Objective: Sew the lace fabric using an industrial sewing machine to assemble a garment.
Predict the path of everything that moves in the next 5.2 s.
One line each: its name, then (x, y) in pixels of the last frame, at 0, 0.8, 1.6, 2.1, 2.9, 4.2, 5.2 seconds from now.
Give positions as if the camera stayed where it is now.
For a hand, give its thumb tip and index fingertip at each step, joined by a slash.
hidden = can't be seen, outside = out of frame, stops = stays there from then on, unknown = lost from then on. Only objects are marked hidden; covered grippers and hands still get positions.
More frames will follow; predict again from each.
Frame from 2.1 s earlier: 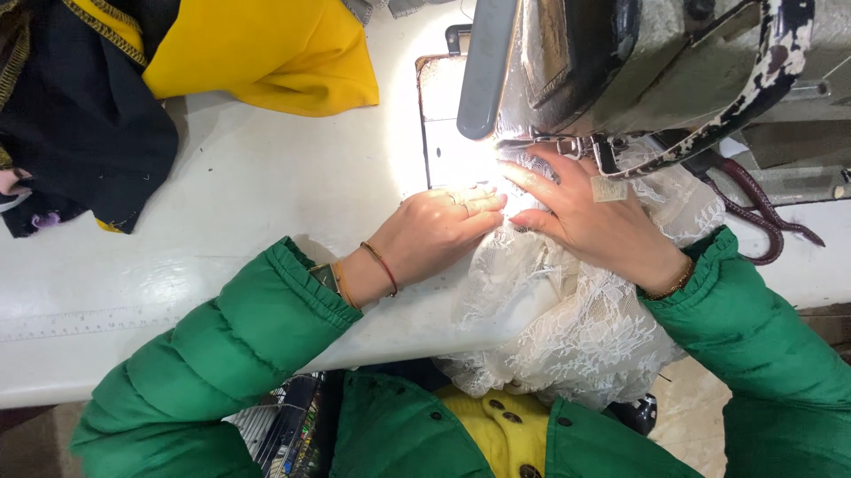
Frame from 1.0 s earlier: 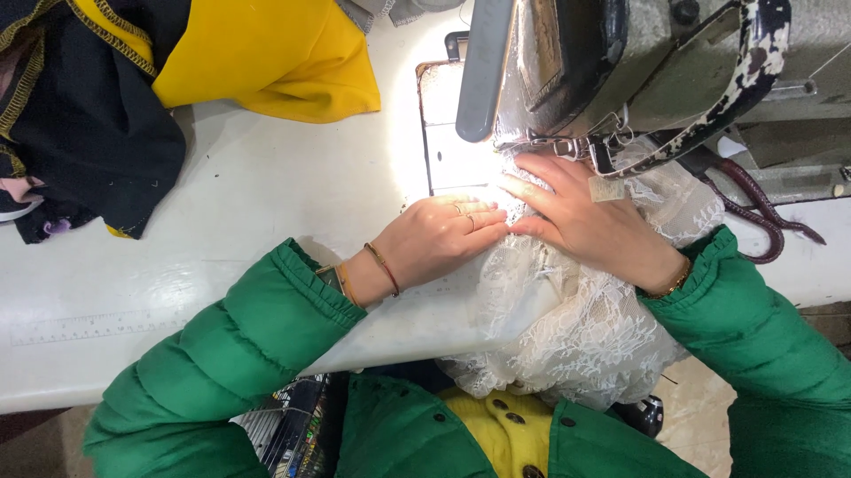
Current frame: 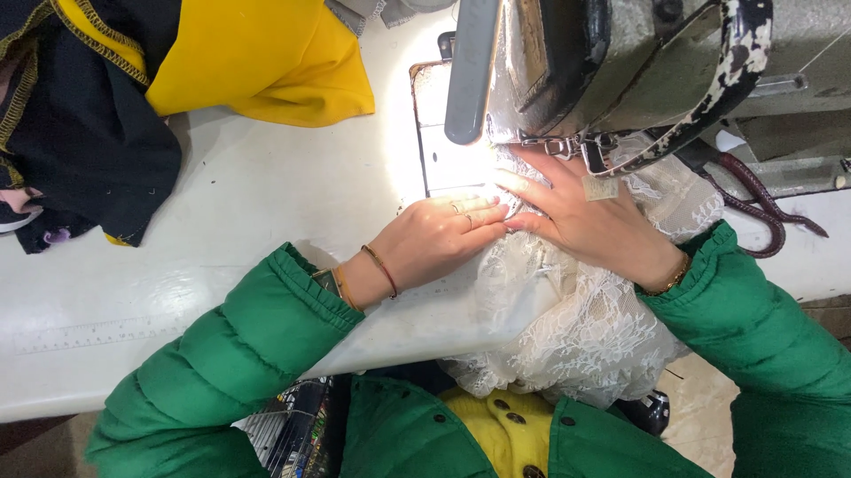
right hand: (504, 224)/(494, 169) (511, 215)/(490, 161) (508, 223)/(505, 181) (507, 221)/(511, 172) (513, 222)/(498, 176) (511, 227)/(499, 177) (512, 214)/(496, 169)

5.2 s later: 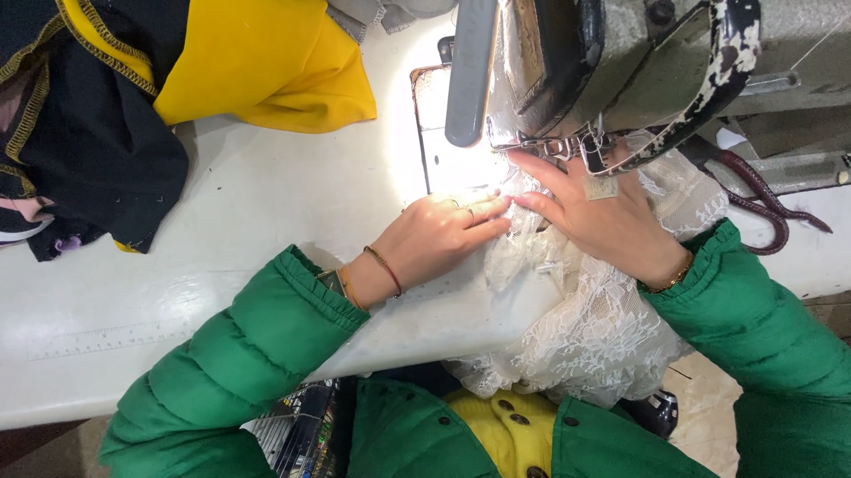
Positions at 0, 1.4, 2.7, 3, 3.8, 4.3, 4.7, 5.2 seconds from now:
left hand: (484, 228)/(503, 221) (495, 239)/(509, 232) (487, 226)/(500, 224) (484, 225)/(500, 223) (484, 227)/(499, 224) (484, 221)/(474, 207) (483, 212)/(479, 210) (513, 207)/(515, 204)
right hand: (513, 215)/(497, 171) (521, 222)/(508, 195) (516, 220)/(495, 171) (515, 222)/(495, 173) (511, 214)/(495, 170) (511, 230)/(504, 197) (512, 239)/(525, 238) (536, 201)/(552, 236)

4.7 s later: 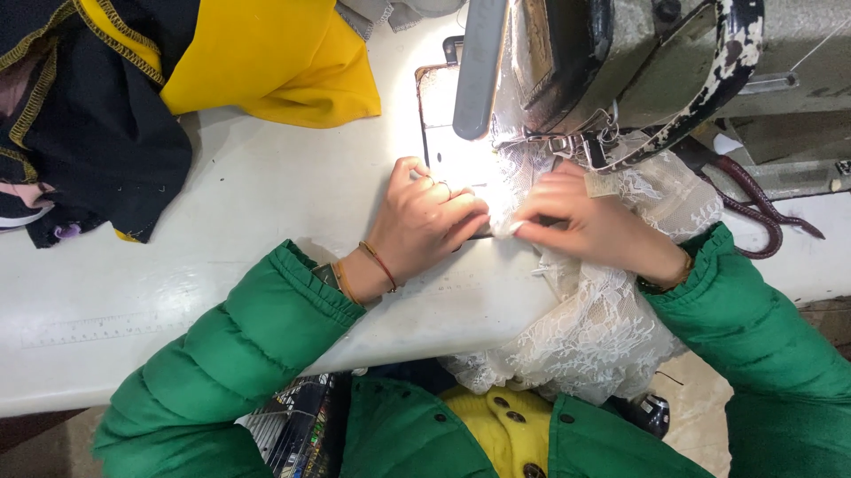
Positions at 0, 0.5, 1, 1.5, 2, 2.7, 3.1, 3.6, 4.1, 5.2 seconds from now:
left hand: (484, 210)/(480, 208) (514, 205)/(517, 202) (517, 213)/(523, 205) (512, 220)/(511, 221) (498, 240)/(493, 245) (495, 248)/(498, 247) (495, 245)/(498, 246) (496, 243)/(502, 238) (495, 246)/(503, 239) (488, 234)/(494, 227)
right hand: (512, 237)/(525, 238) (537, 200)/(552, 235) (552, 202)/(550, 232) (535, 229)/(515, 200) (552, 206)/(537, 214) (509, 239)/(498, 184) (511, 235)/(498, 180) (515, 224)/(502, 169) (509, 238)/(499, 188) (509, 226)/(498, 174)

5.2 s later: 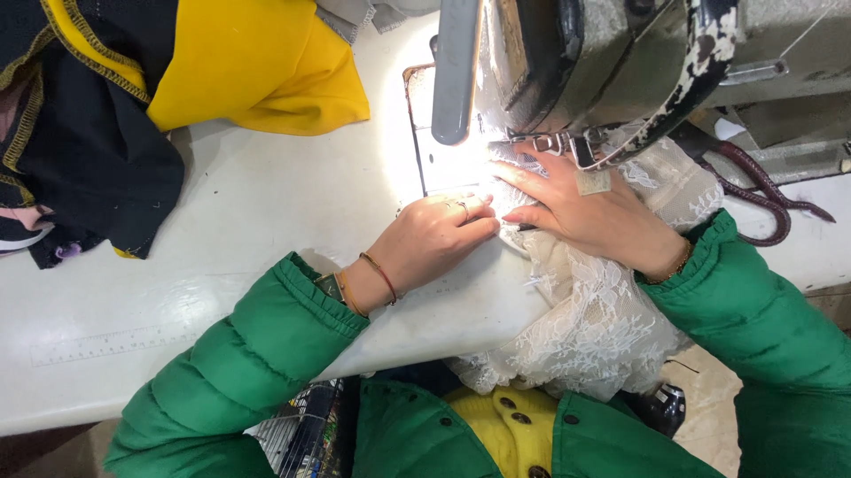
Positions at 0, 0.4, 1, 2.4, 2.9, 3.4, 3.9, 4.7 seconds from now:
left hand: (489, 231)/(494, 223) (489, 227)/(494, 220) (490, 220)/(498, 216) (498, 249)/(509, 217) (492, 250)/(505, 218) (492, 248)/(508, 206) (491, 243)/(500, 203) (493, 234)/(499, 185)
right hand: (509, 222)/(496, 169) (511, 220)/(497, 169) (511, 216)/(493, 167) (519, 198)/(500, 171) (510, 208)/(494, 174) (505, 202)/(483, 160) (507, 206)/(486, 166) (541, 199)/(511, 168)

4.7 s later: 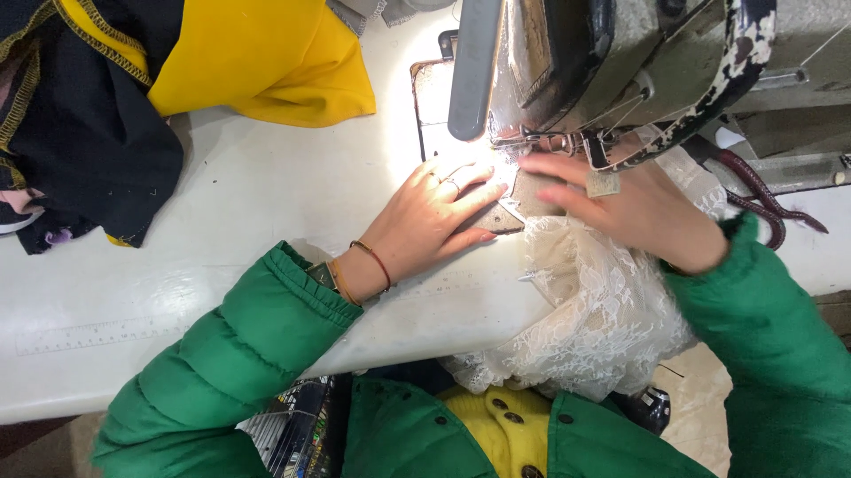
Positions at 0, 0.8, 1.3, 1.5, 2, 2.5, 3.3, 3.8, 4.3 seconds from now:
white lace fabric: (596, 292) (575, 298) (575, 289) stops
left hand: (497, 236)/(504, 187) (493, 258)/(504, 208) (488, 290)/(492, 225) (489, 289)/(492, 228) (489, 288)/(497, 224) (490, 286)/(495, 226) (489, 286)/(494, 227) (489, 283)/(498, 219) (490, 281)/(502, 213)
right hand: (547, 202)/(516, 170) (528, 245)/(512, 241) (529, 256)/(507, 214) (523, 236)/(512, 201) (516, 236)/(503, 182) (518, 238)/(508, 185) (521, 241)/(502, 184) stops

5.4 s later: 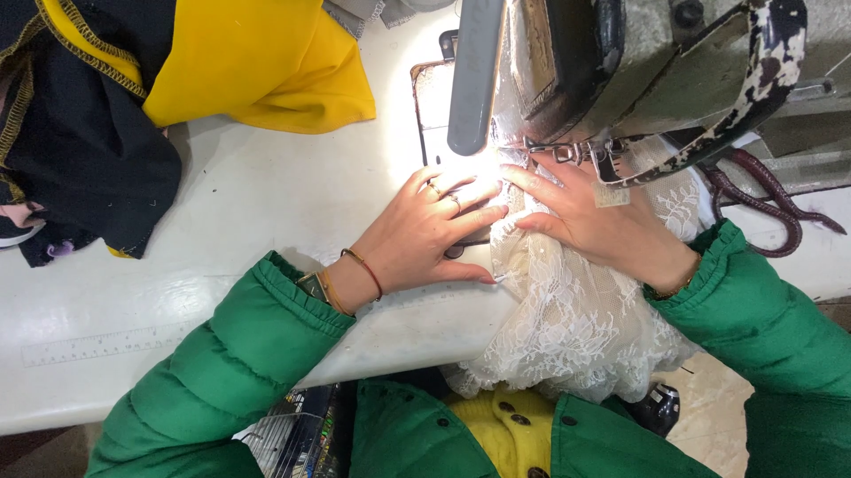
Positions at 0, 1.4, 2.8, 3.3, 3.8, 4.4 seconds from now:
left hand: (497, 286)/(506, 210) (502, 280)/(500, 210) (498, 253)/(501, 184) (510, 267)/(478, 241) (502, 245)/(485, 214) (508, 251)/(504, 210)
right hand: (520, 236)/(503, 167) (521, 240)/(502, 187) (541, 263)/(512, 188) (534, 231)/(532, 225) (513, 222)/(515, 204) (516, 220)/(520, 193)

